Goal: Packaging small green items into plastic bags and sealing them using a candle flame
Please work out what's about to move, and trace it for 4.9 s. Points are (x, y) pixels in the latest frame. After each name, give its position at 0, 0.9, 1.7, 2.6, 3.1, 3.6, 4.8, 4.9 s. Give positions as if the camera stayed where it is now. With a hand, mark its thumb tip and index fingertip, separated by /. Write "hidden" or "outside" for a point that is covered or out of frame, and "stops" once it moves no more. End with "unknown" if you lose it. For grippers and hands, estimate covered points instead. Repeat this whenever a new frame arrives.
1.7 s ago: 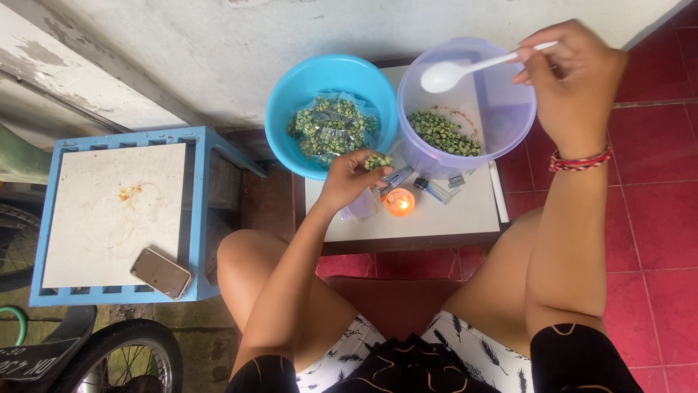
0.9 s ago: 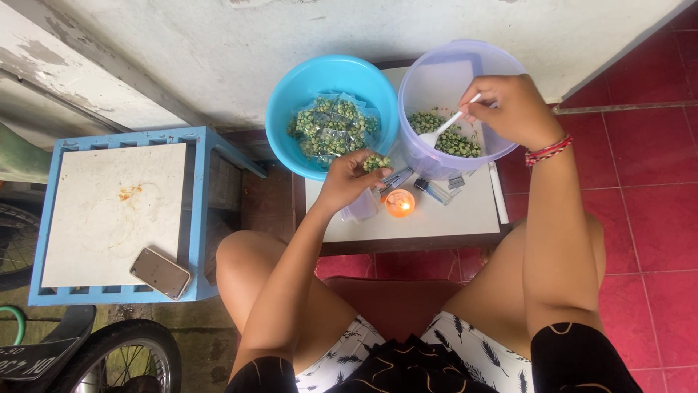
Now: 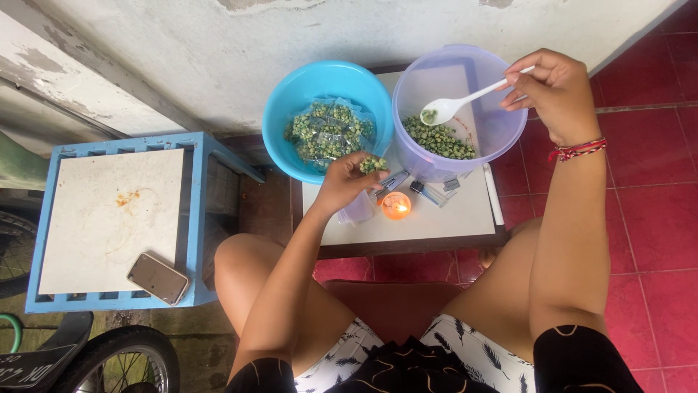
white plastic spoon: (471, 97) (438, 107) (423, 125) (425, 127) (432, 108) (451, 142) hidden hidden
small clear plastic bag of green peas: (373, 166) (379, 170) (385, 171) (381, 168) (377, 167) (373, 159) (393, 280) (395, 281)
left hand: (386, 176)/(379, 172) (387, 179)/(389, 173) (387, 176)/(391, 172) (389, 176)/(385, 170) (386, 173)/(383, 167) (374, 160)/(373, 156) (406, 285)/(400, 278) (406, 287)/(399, 277)
right hand: (506, 75)/(506, 75) (471, 83)/(473, 83) (453, 101)/(445, 104) (448, 109)/(448, 113) (477, 83)/(469, 89) (470, 126)/(463, 132) (401, 273)/(397, 267) (403, 274)/(400, 267)

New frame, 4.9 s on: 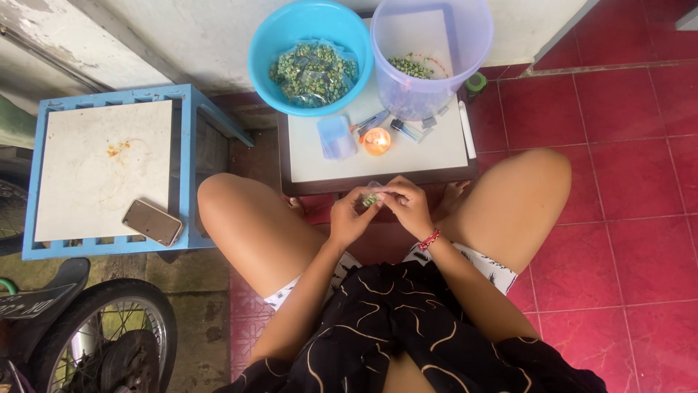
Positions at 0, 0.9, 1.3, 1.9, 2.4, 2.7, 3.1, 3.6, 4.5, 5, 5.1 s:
left hand: (381, 202)/(375, 195) (370, 202)/(372, 200) (369, 201)/(372, 199) (370, 194)/(371, 192) (368, 200)/(371, 197) (371, 195)/(374, 191) (369, 191)/(373, 188) (366, 190)/(377, 183) (377, 186)/(378, 185) stops

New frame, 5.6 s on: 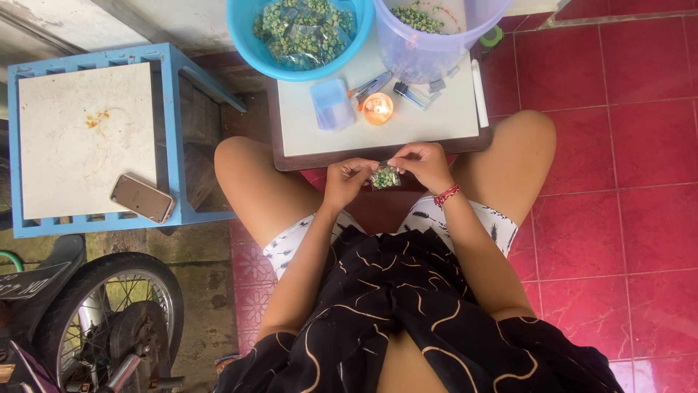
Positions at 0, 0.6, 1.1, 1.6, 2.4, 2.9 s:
small clear plastic bag of green peas: (383, 176) (379, 168) (380, 166) (379, 155) (375, 143) (369, 138)
left hand: (376, 165)/(377, 163) (369, 155)/(372, 152) (371, 153)/(373, 151) (374, 149)/(374, 147) (367, 138)/(368, 138) (362, 129)/(361, 133)
right hand: (389, 162)/(391, 159) (389, 156)/(386, 154) (390, 153)/(388, 155) (390, 143)/(389, 145) (390, 131)/(386, 137) (383, 125)/(380, 133)

